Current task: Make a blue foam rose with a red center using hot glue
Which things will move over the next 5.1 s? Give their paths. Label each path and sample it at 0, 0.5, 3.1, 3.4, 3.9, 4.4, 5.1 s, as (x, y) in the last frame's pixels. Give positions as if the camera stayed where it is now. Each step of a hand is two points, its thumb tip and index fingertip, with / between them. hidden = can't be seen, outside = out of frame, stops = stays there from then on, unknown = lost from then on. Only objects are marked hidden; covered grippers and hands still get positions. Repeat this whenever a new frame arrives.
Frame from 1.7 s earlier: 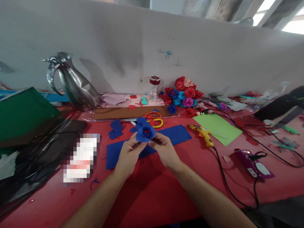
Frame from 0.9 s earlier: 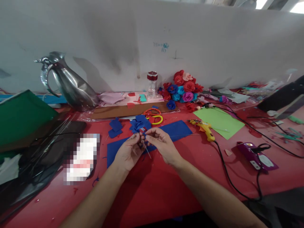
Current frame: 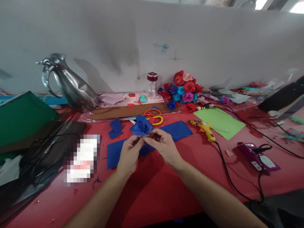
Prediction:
blue foam rose with red center: (142, 128) (143, 129) hidden (78, 123) (123, 122) (131, 123) (132, 125)
blue foam petal: (116, 125) (116, 125) (116, 125) (114, 126) (146, 127) (144, 129) (143, 133)
right hand: (144, 139)/(147, 138) (147, 137)/(149, 139) (121, 127)/(121, 125) (118, 126)/(118, 126) (150, 130)/(153, 128) (148, 132)/(149, 129) (146, 136)/(141, 135)

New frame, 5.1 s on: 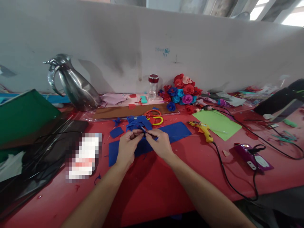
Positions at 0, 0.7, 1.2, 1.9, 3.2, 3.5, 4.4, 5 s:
blue foam rose with red center: (134, 124) (134, 125) (137, 126) (138, 126) (132, 123) (132, 123) (138, 125) (110, 124)
blue foam petal: (144, 132) (144, 133) (144, 134) (146, 132) (143, 131) (144, 132) (145, 133) (152, 128)
left hand: (145, 134)/(142, 132) (144, 133)/(142, 133) (145, 135)/(145, 135) (142, 136)/(143, 137) (140, 134)/(138, 135) (141, 134)/(139, 135) (147, 134)/(144, 137) (127, 131)/(122, 126)
right hand: (147, 135)/(142, 134) (147, 135)/(143, 135) (146, 135)/(143, 134) (151, 133)/(148, 133) (147, 131)/(147, 134) (148, 131)/(147, 133) (144, 135)/(148, 139) (156, 124)/(157, 127)

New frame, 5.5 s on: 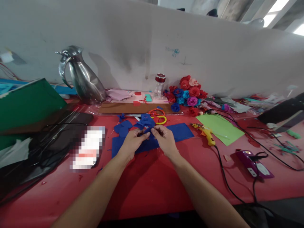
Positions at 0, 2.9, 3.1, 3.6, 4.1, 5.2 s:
blue foam rose with red center: (146, 122) (151, 128) (155, 133) (156, 137) stops
blue foam petal: (149, 130) (160, 151) (160, 154) stops
yellow hot glue gun: (206, 133) hidden (218, 133) (188, 162) (181, 164) (186, 161)
left hand: (153, 133)/(150, 134) (158, 147)/(155, 146) (158, 150)/(157, 148) (157, 152)/(156, 151) stops

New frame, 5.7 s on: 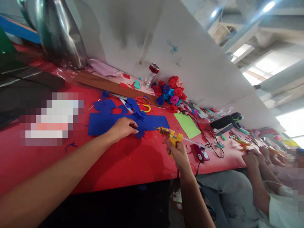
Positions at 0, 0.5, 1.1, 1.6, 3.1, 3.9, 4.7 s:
blue foam rose with red center: (139, 117) (132, 105) (133, 106) (136, 106) (141, 108) (138, 109) (142, 108)
blue foam petal: (140, 133) (136, 116) (143, 120) (146, 116) (149, 112) (152, 110) (153, 110)
yellow hot glue gun: (169, 131) (176, 120) (176, 124) stops
left hand: (137, 131)/(137, 129) (137, 116)/(134, 116) (135, 118)/(135, 119) (134, 113)/(135, 117) (144, 116)/(137, 122) (146, 116)/(139, 121) (143, 116)/(137, 118)

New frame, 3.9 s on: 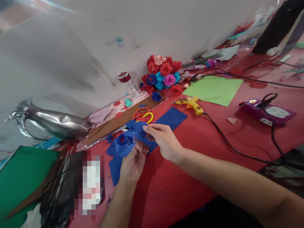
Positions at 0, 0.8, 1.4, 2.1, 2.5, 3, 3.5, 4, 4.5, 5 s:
blue foam rose with red center: (125, 143) (128, 139) (129, 139) (125, 147) (125, 147) (124, 141) (131, 140) (133, 141) (128, 138) (131, 139)
blue foam petal: (141, 130) (139, 132) (138, 132) (135, 143) (136, 143) (134, 142) hidden hidden hidden hidden
left hand: (136, 144)/(138, 151) (137, 142)/(135, 147) (139, 141)/(135, 144) (134, 148)/(131, 144) (133, 147)/(130, 143) (132, 145)/(130, 144) (137, 145)/(136, 143) (137, 144)/(137, 146) (133, 146)/(132, 145) (138, 146)/(137, 145)
right hand: (142, 127)/(143, 130) (137, 133)/(141, 136) (138, 137)/(139, 136) (127, 153)/(134, 148) (132, 152)/(135, 151) (138, 145)/(138, 142) (136, 137)/(144, 140) (138, 136)/(145, 143) (136, 146)/(136, 144) (138, 145)/(137, 150)

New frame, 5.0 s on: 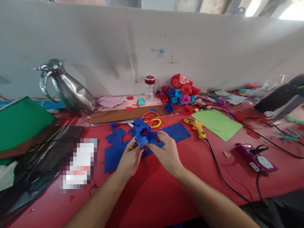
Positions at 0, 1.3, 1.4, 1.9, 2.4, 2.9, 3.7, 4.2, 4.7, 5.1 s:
left hand: (148, 143)/(145, 142) (145, 142)/(143, 142) (144, 142)/(141, 141) (146, 142)/(143, 141) (146, 141)/(143, 141) (146, 141)/(144, 138) (145, 140)/(142, 138) (144, 139)/(140, 138) (147, 142)/(143, 140) (144, 141)/(140, 141)
right hand: (148, 142)/(147, 146) (149, 144)/(149, 149) (151, 142)/(149, 148) (152, 140)/(151, 141) (154, 135)/(153, 138) (153, 134)/(155, 137) (152, 138)/(152, 140) (151, 140)/(151, 139) (147, 139)/(151, 138) (148, 139)/(150, 136)

